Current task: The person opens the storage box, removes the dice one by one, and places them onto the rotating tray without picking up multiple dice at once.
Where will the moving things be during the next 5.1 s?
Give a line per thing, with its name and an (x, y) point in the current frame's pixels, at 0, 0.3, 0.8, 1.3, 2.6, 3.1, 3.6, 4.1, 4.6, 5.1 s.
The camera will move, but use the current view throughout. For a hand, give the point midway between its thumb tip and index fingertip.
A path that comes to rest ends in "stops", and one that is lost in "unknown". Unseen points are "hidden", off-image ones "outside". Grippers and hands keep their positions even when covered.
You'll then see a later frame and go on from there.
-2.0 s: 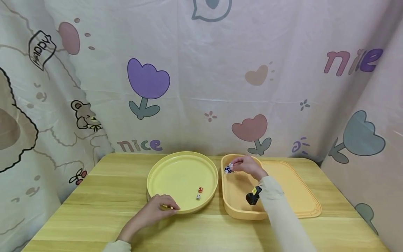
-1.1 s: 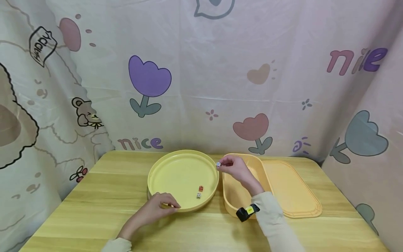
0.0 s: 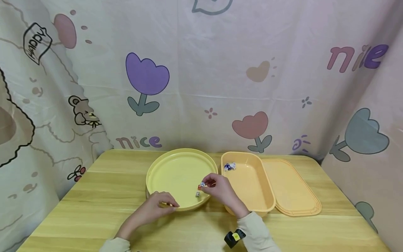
white die: (203, 185) (202, 185) (200, 180) (198, 175) stops
right hand: (198, 188) (198, 188) (204, 178) (211, 172) (220, 151) (223, 153) (227, 158) (231, 168) stops

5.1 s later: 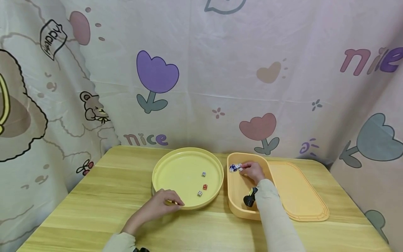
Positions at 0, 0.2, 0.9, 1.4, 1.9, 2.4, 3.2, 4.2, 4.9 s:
white die: (240, 167) (241, 168) (242, 169) (239, 162) (234, 161) (225, 173) (213, 185) (204, 181) (204, 181)
right hand: (238, 172) (238, 172) (238, 171) (236, 164) (231, 164) (221, 176) (209, 188) stops

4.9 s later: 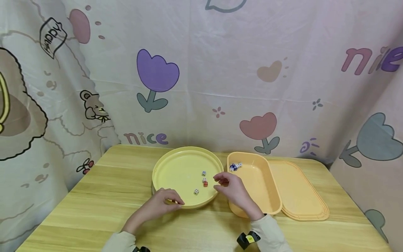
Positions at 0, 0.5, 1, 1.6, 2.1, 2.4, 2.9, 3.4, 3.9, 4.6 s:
white die: (239, 165) (239, 165) (239, 165) (239, 165) (239, 165) (239, 165) (240, 166) (239, 165) (239, 154) (239, 148)
right hand: (211, 184) (218, 170) (231, 153) (238, 154) (238, 161) (239, 164) (236, 168) (236, 169) (235, 157) (235, 150)

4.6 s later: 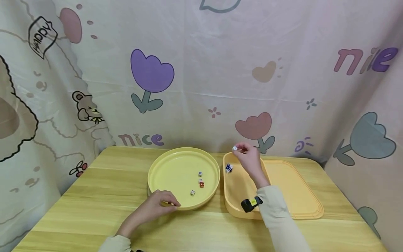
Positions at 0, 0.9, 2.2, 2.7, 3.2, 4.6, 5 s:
white die: (235, 148) (229, 166) (207, 183) (203, 190) stops
right hand: (231, 150) (224, 168) (202, 186) (203, 183) (204, 182) (218, 147) (229, 153)

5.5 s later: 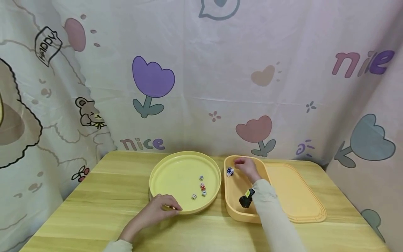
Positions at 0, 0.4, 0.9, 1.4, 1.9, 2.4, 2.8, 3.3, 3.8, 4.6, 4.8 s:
white die: (231, 173) (231, 173) (232, 171) (233, 171) (234, 171) (233, 171) (233, 170) (238, 164) (236, 161) (226, 172) (219, 178)
right hand: (232, 165) (230, 171) (229, 174) (229, 174) (230, 174) (229, 174) (229, 173) (233, 167) (231, 163) (221, 175) (215, 181)

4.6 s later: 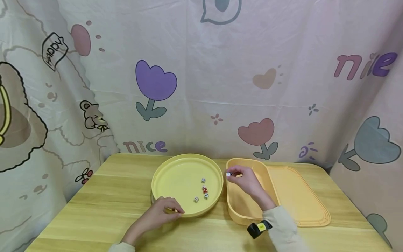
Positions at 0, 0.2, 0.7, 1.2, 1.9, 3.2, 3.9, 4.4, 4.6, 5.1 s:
white die: (228, 174) (221, 181) (213, 185) (212, 186) (198, 195) stops
right hand: (222, 177) (216, 183) (208, 188) (206, 188) (207, 186) (219, 169) (228, 160) (232, 167) (232, 173) (231, 177)

